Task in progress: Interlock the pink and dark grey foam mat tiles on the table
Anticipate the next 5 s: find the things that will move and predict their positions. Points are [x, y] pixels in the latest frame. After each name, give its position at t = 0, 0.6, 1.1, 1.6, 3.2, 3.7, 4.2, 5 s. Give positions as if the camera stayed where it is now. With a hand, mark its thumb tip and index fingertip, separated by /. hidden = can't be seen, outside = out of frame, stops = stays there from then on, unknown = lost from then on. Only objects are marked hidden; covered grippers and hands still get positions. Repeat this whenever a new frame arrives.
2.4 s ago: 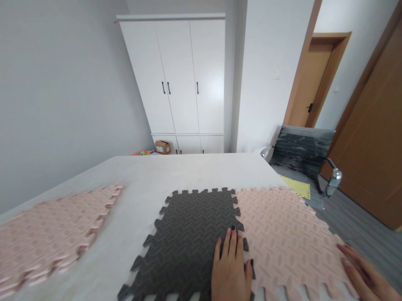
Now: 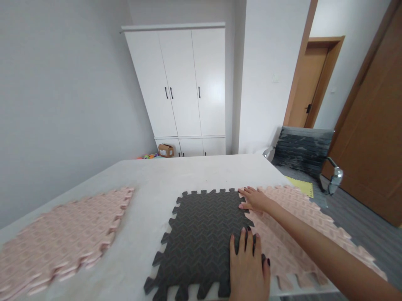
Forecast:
pink foam mat tile: [74, 227] [74, 227] [111, 206] [142, 187] [257, 173] stops
left hand: [272, 261]/[261, 236] [186, 247]/[182, 227] unknown
right hand: [239, 207]/[239, 190] [245, 210]/[245, 192] [283, 266]/[269, 241] [259, 207]/[242, 206] [286, 183]/[286, 182] [270, 179]/[273, 171] unknown

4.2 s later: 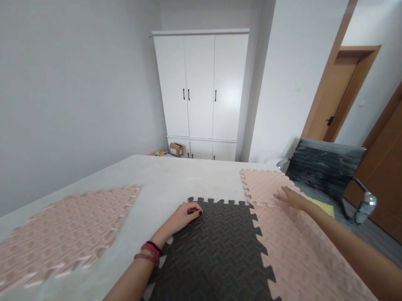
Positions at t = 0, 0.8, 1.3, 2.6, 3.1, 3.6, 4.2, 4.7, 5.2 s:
pink foam mat tile: [74, 226] [74, 226] [74, 226] hidden [218, 172] [220, 183] stops

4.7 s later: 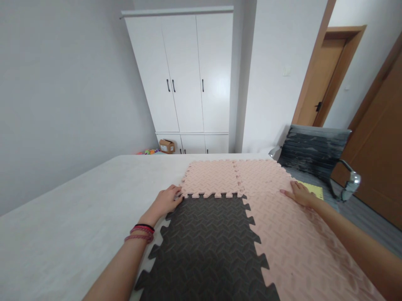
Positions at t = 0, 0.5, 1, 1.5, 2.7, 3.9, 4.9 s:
left hand: [182, 196]/[183, 193] [183, 195]/[183, 191] [187, 198]/[189, 187] [196, 203]/[200, 192] [195, 206]/[196, 197] [199, 206]/[199, 195] [205, 211]/[198, 196]
right hand: [283, 189]/[291, 182] [283, 190]/[291, 182] [283, 190]/[292, 182] [283, 190]/[291, 182] [225, 190]/[224, 182] [239, 191]/[237, 182] [238, 180]/[235, 176]

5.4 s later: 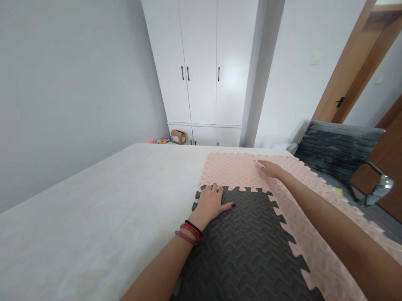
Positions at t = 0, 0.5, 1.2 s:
right hand: [262, 169]/[257, 163] [258, 164]/[256, 165] [254, 159]/[252, 157]

